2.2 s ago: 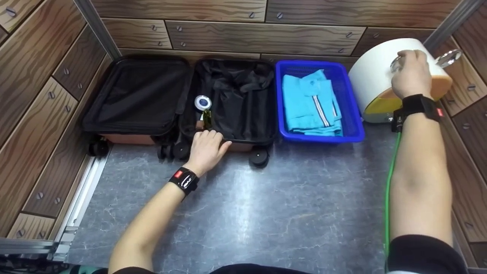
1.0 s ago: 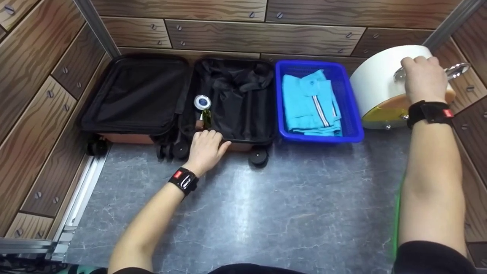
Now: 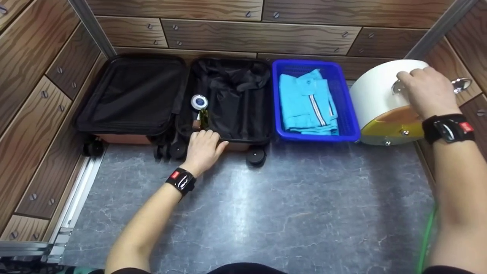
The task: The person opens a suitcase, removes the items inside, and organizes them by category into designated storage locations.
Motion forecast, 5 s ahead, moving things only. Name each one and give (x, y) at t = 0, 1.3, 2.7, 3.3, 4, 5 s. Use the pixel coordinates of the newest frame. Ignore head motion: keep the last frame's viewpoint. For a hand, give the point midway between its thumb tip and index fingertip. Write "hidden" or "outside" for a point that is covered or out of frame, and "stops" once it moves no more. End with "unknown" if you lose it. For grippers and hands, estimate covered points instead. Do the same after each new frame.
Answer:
round white three-drawer organizer: (397, 104) (406, 132) (394, 172) (385, 176) (366, 170) (351, 167)
right hand: (410, 90) (424, 119) (401, 130) (385, 126) (365, 120) (350, 114)

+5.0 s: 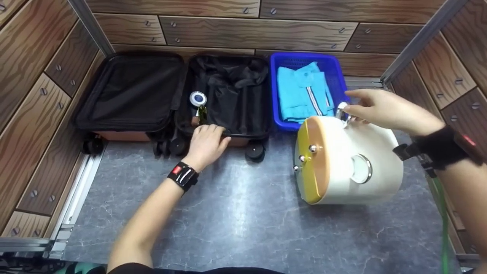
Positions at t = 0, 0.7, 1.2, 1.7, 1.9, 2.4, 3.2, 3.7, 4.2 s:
left hand: (235, 138) (305, 152) (320, 152) (318, 152) (311, 151) (288, 151) (278, 150) (237, 113) (211, 114)
right hand: (347, 108) (363, 140) (364, 147) unknown

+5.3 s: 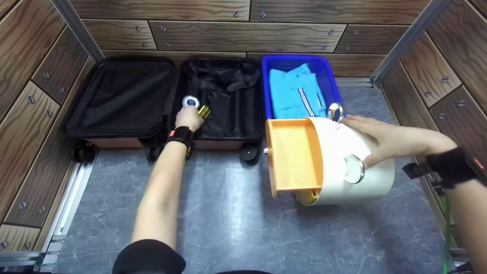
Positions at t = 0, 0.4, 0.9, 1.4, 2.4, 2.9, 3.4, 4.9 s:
yellow bottle with gold cap: (202, 113) (249, 94) (302, 139) (301, 160) (309, 158) (309, 158) (309, 158) hidden
left hand: (209, 123) (252, 105) (295, 145) (296, 163) (271, 152) (283, 154) (305, 154) (297, 164)

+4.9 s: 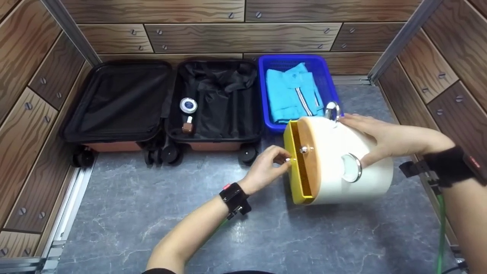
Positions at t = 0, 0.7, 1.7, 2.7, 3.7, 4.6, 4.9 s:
small brown bottle with white cap: (187, 126) (187, 126) hidden (195, 120) (291, 151) (292, 167) (292, 167)
left hand: (295, 164) (271, 166) (203, 127) (204, 129) (290, 155) (295, 170) (293, 170)

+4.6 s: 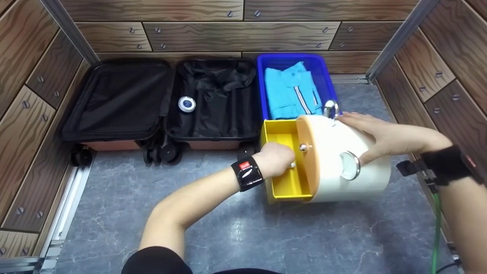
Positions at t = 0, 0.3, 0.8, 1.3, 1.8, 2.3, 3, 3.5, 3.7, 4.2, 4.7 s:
left hand: (294, 168) (292, 168) (282, 141) (268, 164) (275, 163) (290, 162) (301, 162) (294, 169) (296, 171) (289, 171) (271, 173)

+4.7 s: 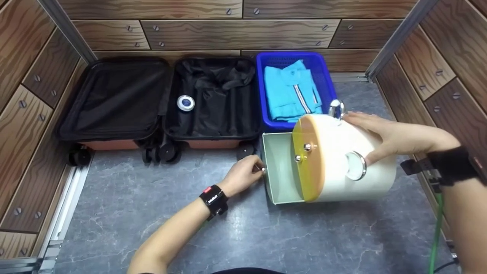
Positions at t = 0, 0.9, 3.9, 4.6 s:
left hand: (271, 172) (208, 114) (203, 117) (201, 119)

